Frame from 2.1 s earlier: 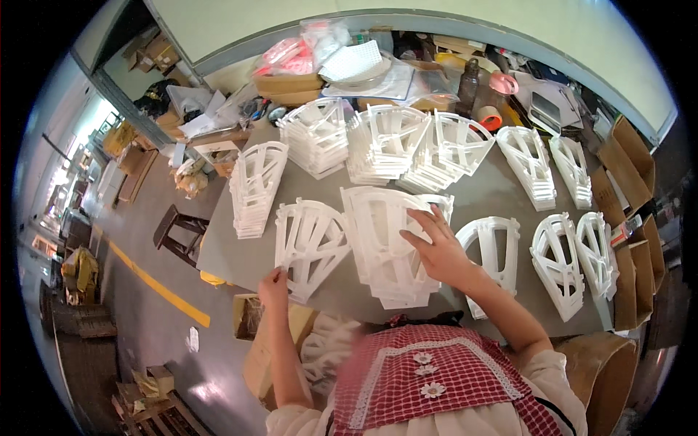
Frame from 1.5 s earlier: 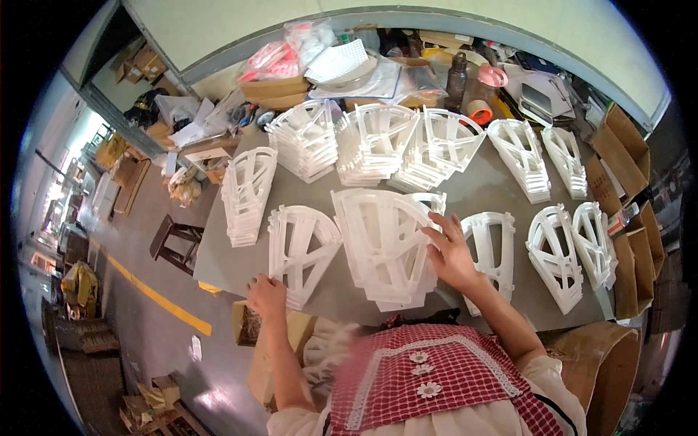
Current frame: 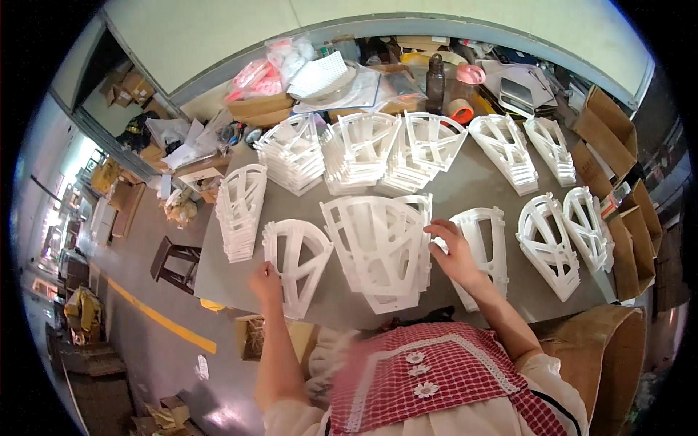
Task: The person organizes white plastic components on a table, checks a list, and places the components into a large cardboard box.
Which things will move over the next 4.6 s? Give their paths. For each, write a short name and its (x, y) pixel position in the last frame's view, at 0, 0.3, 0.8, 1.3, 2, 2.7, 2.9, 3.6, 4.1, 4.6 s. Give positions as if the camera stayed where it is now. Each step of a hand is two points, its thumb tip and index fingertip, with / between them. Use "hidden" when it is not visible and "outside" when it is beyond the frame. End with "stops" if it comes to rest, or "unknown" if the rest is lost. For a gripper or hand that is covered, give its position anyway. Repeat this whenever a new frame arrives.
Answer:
white plastic fan-shaped frame: (378, 244) (378, 244) (393, 221) (456, 245) (470, 252) (472, 252) (472, 252) (472, 252) (472, 252) hidden
white plastic fan-shaped frame: hidden hidden hidden (373, 237) (365, 241) (302, 259) (299, 263) (291, 264) stops
white plastic fan-shaped frame: hidden hidden hidden hidden hidden (382, 258) (382, 258) (382, 258) (376, 247) (459, 247)
left hand: (270, 266)/(269, 263) (274, 266)/(268, 256) (366, 240)/(363, 237) (332, 253)/(324, 239) (331, 257)/(330, 259) (272, 276)/(272, 270) (270, 278)/(266, 271) (263, 275)/(256, 265) (367, 254)/(361, 260) (366, 236)/(360, 220)
right hand: (434, 246)/(430, 230) (424, 252)/(422, 230) (394, 267)/(393, 246) (485, 254)/(478, 248) (493, 262)/(495, 245) (464, 257)/(459, 246) (460, 256)/(456, 247) (450, 260)/(450, 246) (409, 284)/(412, 255) (490, 258)/(491, 248)

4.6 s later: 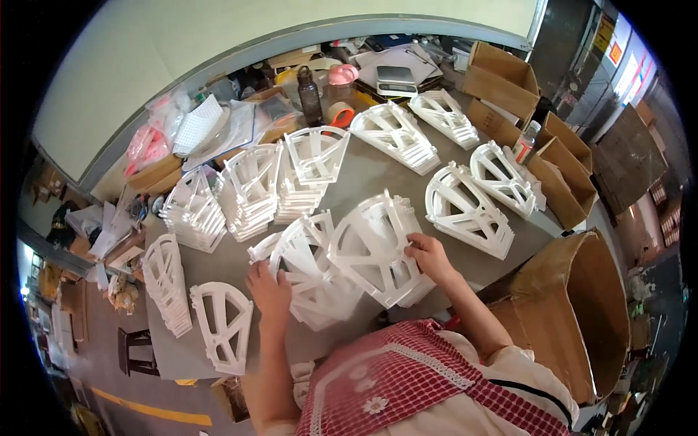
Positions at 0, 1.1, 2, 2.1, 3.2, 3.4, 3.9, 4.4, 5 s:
white plastic fan-shaped frame: (373, 250) (398, 236) hidden hidden hidden hidden hidden hidden hidden
white plastic fan-shaped frame: (305, 267) (325, 267) (379, 254) (386, 250) stops
white plastic fan-shaped frame: hidden hidden (298, 273) (298, 274) (218, 321) (220, 321) (220, 325) (220, 325) hidden
white plastic fan-shaped frame: hidden hidden hidden hidden (292, 277) (292, 277) (292, 277) (276, 272) (227, 318)
left hand: (280, 272)/(269, 260) (264, 269)/(266, 261) (298, 291)/(282, 301) (295, 291)/(280, 300) (245, 340)/(242, 322) (249, 341)/(247, 323) (250, 326)/(245, 321) (243, 293)/(244, 297) (209, 344)/(207, 342)
right hand: (407, 249)/(406, 239) (374, 263)/(369, 246) (405, 257)/(400, 243) (390, 260)/(387, 245) (380, 250)/(374, 242) (378, 251)/(372, 245) (377, 254)/(370, 249) (372, 260)/(364, 254) (375, 255)/(368, 250)

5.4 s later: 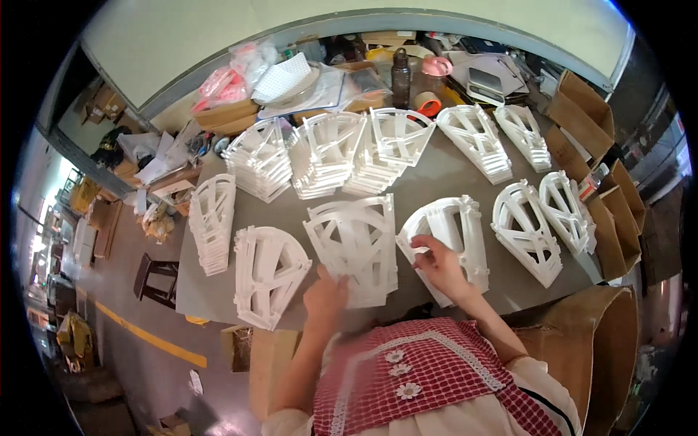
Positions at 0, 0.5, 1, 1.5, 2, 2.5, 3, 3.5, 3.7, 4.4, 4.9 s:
white plastic fan-shaped frame: (351, 249) (382, 234) (435, 239) (432, 246) (438, 246) (438, 246) hidden hidden hidden hidden hidden
white plastic fan-shaped frame: hidden hidden (355, 242) (355, 242) (354, 245) (301, 254) (426, 246) (433, 249) stops
white plastic fan-shaped frame: hidden hidden hidden hidden hidden hidden (352, 242) (356, 243) (359, 245) (265, 271) (266, 273)
left hand: (336, 279)/(326, 274) (368, 262)/(370, 250) (344, 272)/(346, 263) (345, 277)/(330, 281) (334, 272)/(327, 271) (267, 278)/(264, 272) (346, 272)/(338, 276) (354, 270)/(333, 269) (346, 266)/(328, 260) (270, 312)/(276, 294) (282, 319)/(281, 297)
right hand: (421, 258)/(417, 241) (380, 284)/(387, 246) (458, 266)/(461, 252) (463, 270)/(458, 250) (446, 257)/(455, 229) (413, 259)/(414, 236) (453, 238)/(455, 234) (466, 253)/(469, 228) (468, 246)/(475, 217) (458, 232)/(469, 204) (456, 237)/(457, 218)

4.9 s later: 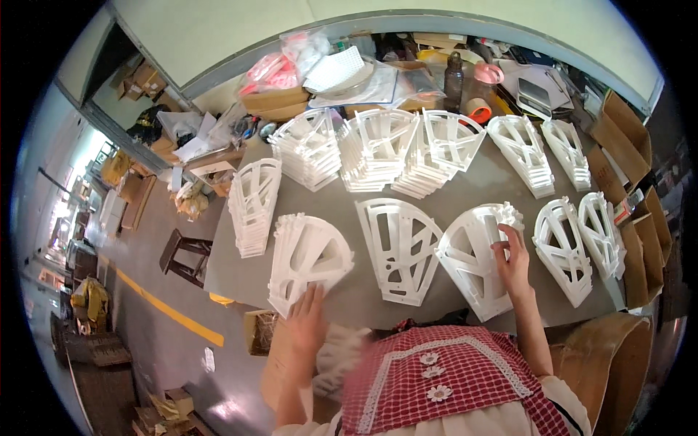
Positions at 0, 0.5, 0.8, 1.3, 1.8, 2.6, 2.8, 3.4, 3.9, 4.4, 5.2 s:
white plastic fan-shaped frame: (398, 249) (398, 249) (398, 249) (376, 227) (314, 257) (308, 251) stops
white plastic fan-shaped frame: hidden hidden hidden (406, 246) (406, 246) (415, 244) (414, 205) (481, 256) (484, 253) (483, 252) (498, 223)
left hand: (317, 308)/(320, 287) (320, 294)/(315, 276) (380, 287)/(371, 281) (349, 279)/(345, 280) (278, 281)/(275, 278) (391, 267)/(380, 261) (406, 259)/(403, 255) (428, 267)/(421, 245) (431, 276)/(429, 251) (452, 288)/(446, 271) (448, 222)/(447, 220)
right hand: (499, 246)/(502, 228) (501, 249)/(502, 233) (498, 250)/(500, 233) (497, 253)/(500, 235) (500, 250)/(503, 233) (492, 257)/(503, 232) (472, 264)/(480, 237) (492, 260)/(490, 249) (500, 272)/(507, 259) (497, 285)/(518, 275) (506, 258)/(524, 244)

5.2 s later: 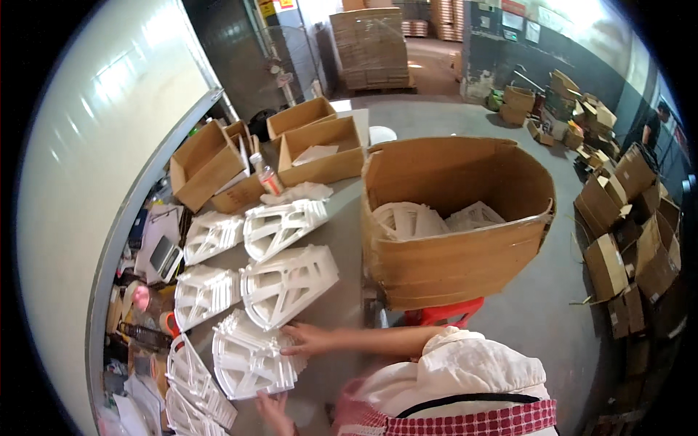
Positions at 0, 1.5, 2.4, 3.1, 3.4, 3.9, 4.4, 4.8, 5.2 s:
large white sticker sheet: (132, 426) (132, 426) (132, 425) (111, 368) (165, 270) (214, 248) (172, 289) stops
left hand: (258, 393)/(259, 387) (353, 417)/(337, 415) outside outside outside outside outside outside outside
right hand: (285, 355)/(278, 325) (265, 294)/(265, 296) (147, 426)/(145, 425) (104, 349)/(106, 348) (171, 246)/(174, 244) (220, 242)/(219, 236) (155, 370)/(146, 373) (140, 419)/(139, 418) outside

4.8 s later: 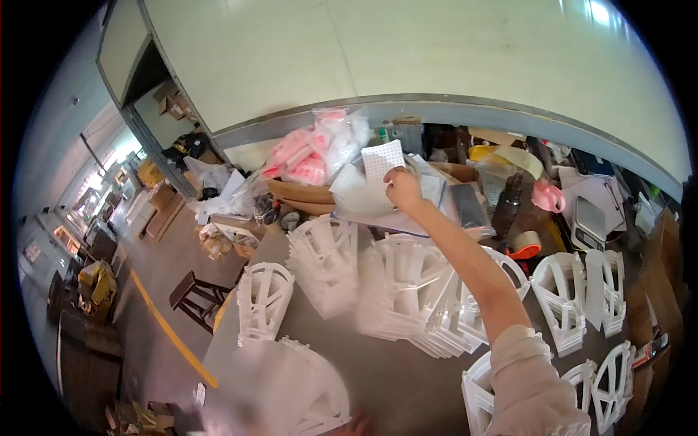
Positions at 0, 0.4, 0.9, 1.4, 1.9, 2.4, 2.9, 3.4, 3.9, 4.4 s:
white sticker sheet: (348, 186) (351, 173) (385, 149) (413, 246) (440, 241) (421, 329) (416, 417) outside outside outside
small white sticker sheet: (383, 163) (381, 164) (381, 164) (381, 164) (432, 155) (426, 158) stops
shallow metal bowl: (373, 198) (373, 198) (373, 198) (372, 190) (424, 173) (417, 175) stops
left hand: outside/(371, 421) (369, 435)/(367, 419) (373, 428)/(370, 412) (364, 433)/(361, 416) (365, 430)/(364, 414) (366, 433)/(361, 414) (371, 425)/(368, 406) (379, 434)/(380, 416) outside outside
right hand: (384, 186)/(384, 183) (331, 191)/(350, 178) (393, 150)/(388, 149) (393, 214)/(398, 214) (417, 207)/(423, 200) (426, 309)/(417, 289) (438, 412)/(423, 395) outside/(384, 416) outside outside

